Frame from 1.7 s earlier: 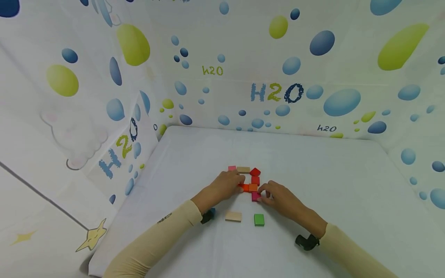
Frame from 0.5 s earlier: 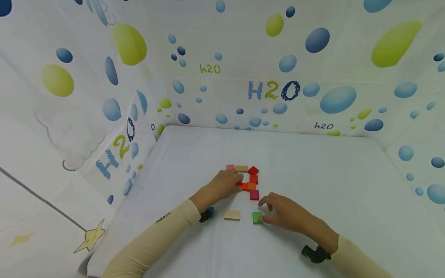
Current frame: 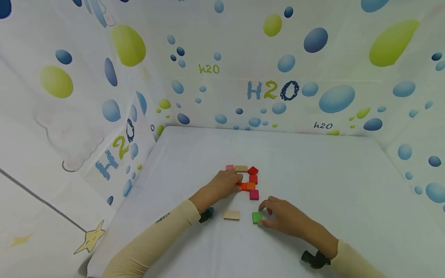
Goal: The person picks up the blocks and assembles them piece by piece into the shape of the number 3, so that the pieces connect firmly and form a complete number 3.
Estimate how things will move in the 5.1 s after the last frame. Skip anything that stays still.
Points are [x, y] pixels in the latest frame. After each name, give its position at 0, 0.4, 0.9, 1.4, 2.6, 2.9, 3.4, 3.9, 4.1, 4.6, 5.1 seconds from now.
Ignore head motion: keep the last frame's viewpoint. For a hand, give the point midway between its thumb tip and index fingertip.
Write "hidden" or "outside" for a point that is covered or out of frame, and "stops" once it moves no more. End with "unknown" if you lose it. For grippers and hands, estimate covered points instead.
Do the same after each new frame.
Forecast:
green square block: [257, 218] [256, 212] [257, 206] [256, 204] [256, 204] stops
right hand: [254, 219] [253, 214] [253, 209] [253, 207] [252, 208] [253, 209] [252, 209] [252, 209] [252, 209] [252, 207] [234, 216]

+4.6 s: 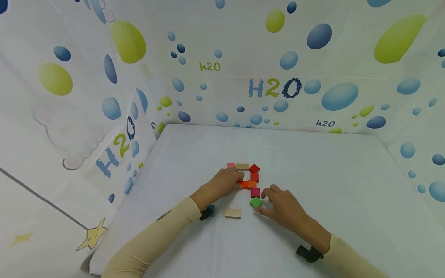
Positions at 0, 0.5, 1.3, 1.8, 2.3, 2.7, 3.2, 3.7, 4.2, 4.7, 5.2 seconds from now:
plain wooden rectangular block: [233, 213] [233, 213] [232, 213] [238, 208] [240, 206] stops
right hand: [253, 206] [235, 214] [231, 217] [237, 212] [240, 209] stops

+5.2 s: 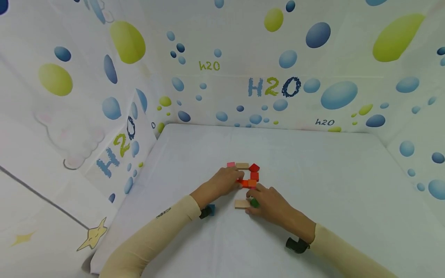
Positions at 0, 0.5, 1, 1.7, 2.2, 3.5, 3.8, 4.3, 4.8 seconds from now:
blue square block: [211, 208] [211, 208] [211, 208] [211, 209] [222, 203] [227, 201] stops
right hand: [241, 206] [225, 209] [209, 209] [208, 211] [220, 206] [224, 203] [225, 204] stops

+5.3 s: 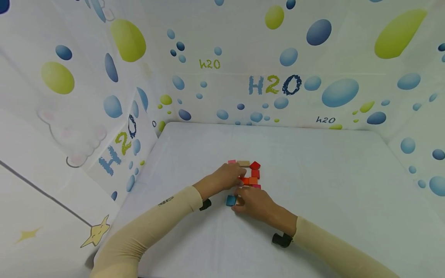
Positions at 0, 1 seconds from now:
right hand: [228, 204] [239, 197]

